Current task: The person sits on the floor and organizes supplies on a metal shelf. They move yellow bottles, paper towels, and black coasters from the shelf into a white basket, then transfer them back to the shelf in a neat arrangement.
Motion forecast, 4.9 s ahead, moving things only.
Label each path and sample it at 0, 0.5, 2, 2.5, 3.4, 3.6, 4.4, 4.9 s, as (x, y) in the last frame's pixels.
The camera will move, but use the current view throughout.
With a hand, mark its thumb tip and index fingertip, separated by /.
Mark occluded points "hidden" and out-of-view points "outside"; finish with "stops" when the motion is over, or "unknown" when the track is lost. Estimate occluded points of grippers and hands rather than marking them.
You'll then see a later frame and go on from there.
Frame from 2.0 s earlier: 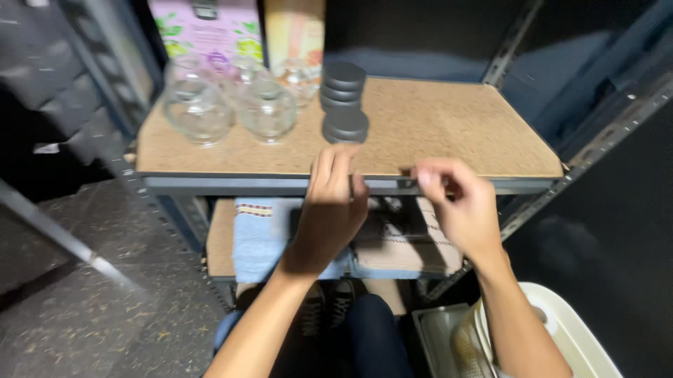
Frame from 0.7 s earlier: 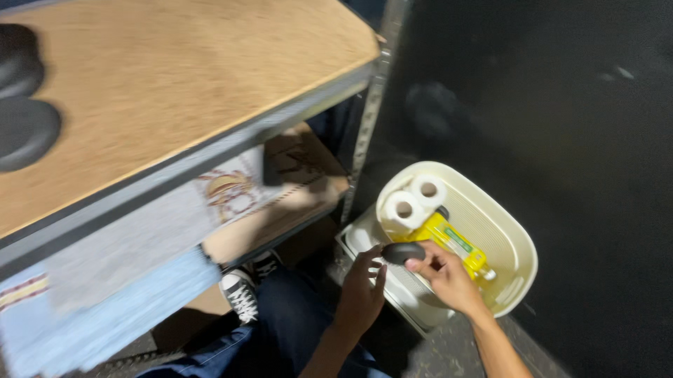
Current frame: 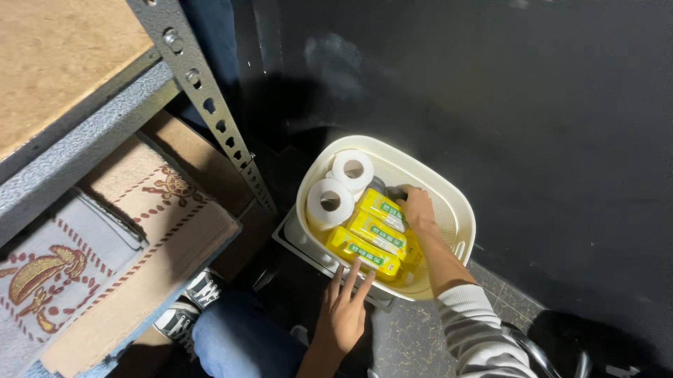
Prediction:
round black coaster: outside outside outside outside (394, 216) (408, 202) (400, 195) (404, 203)
left hand: (359, 312)/(376, 275) (359, 312)/(378, 275) outside outside (346, 300)/(347, 272) (351, 314)/(361, 290) (357, 318)/(366, 307) (359, 312)/(367, 305)
right hand: (399, 206)/(394, 194) (403, 204)/(399, 199) outside outside (399, 225)/(406, 223) (415, 212)/(416, 205) (404, 213)/(403, 216) (410, 207)/(403, 206)

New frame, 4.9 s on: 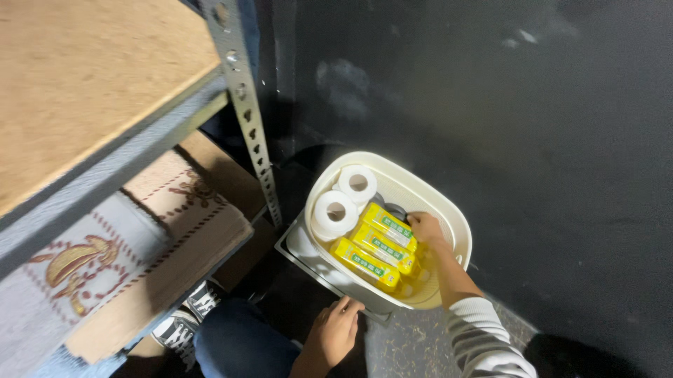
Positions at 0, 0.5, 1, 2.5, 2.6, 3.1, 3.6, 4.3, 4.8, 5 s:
round black coaster: hidden hidden hidden (351, 277) (385, 251) (417, 225) (426, 228) (421, 241) hidden hidden
left hand: (359, 320)/(366, 314) (275, 348)/(289, 343) outside (347, 286)/(337, 272) (368, 295)/(358, 268) (368, 327)/(381, 294) (371, 328)/(386, 298) (375, 336)/(389, 312) outside/(317, 364) outside
right hand: (409, 222)/(402, 222) (325, 255)/(317, 249) outside (357, 280)/(360, 263) (389, 262)/(390, 247) (428, 244)/(424, 232) (431, 248)/(429, 234) (428, 245)/(425, 258) (376, 257)/(376, 249) (279, 297)/(271, 285)

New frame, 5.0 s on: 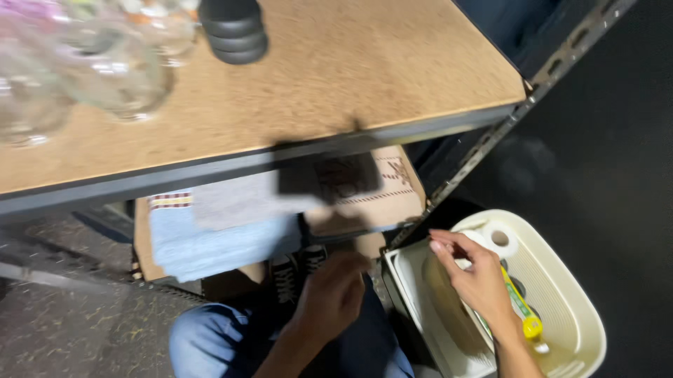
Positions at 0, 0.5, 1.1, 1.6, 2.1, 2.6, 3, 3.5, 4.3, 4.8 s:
round black coaster: (230, 15) (230, 15) (248, 20) (403, 190) (516, 312) (543, 313) (538, 309) (541, 311) (539, 326) (565, 347)
left hand: (359, 275)/(372, 275) (261, 76)/(237, 49) (255, 69)/(244, 52) (379, 200)/(379, 177) (473, 325)/(482, 305) (458, 351)/(475, 339) (459, 351)/(474, 341) (461, 355)/(480, 341) (450, 352)/(462, 346) (390, 298)/(404, 287)
right hand: (438, 250)/(433, 241) (241, 10)/(281, 9) (243, 33)/(268, 24) (402, 213)/(405, 188) (516, 325)/(520, 319) (542, 330)/(547, 316) (537, 325)/(535, 308) (537, 333)/(538, 310) (546, 348)/(546, 339) (442, 263)/(443, 257)

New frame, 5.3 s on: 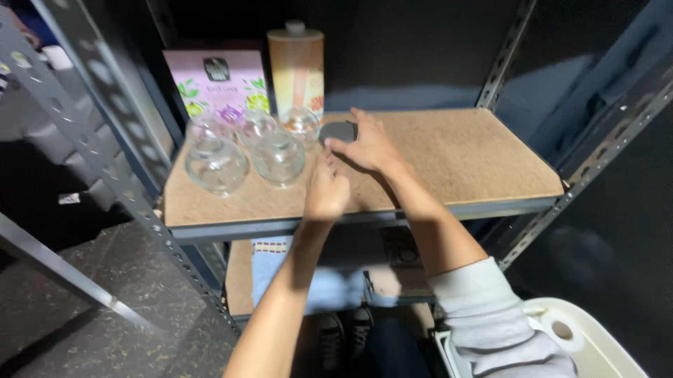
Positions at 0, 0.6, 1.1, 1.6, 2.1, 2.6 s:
round black coaster: (338, 133) (420, 188) outside outside outside outside
left hand: (341, 171)/(330, 151) (399, 235)/(389, 200) outside outside outside outside
right hand: (323, 149)/(350, 113) (400, 222)/(437, 162) outside outside outside outside

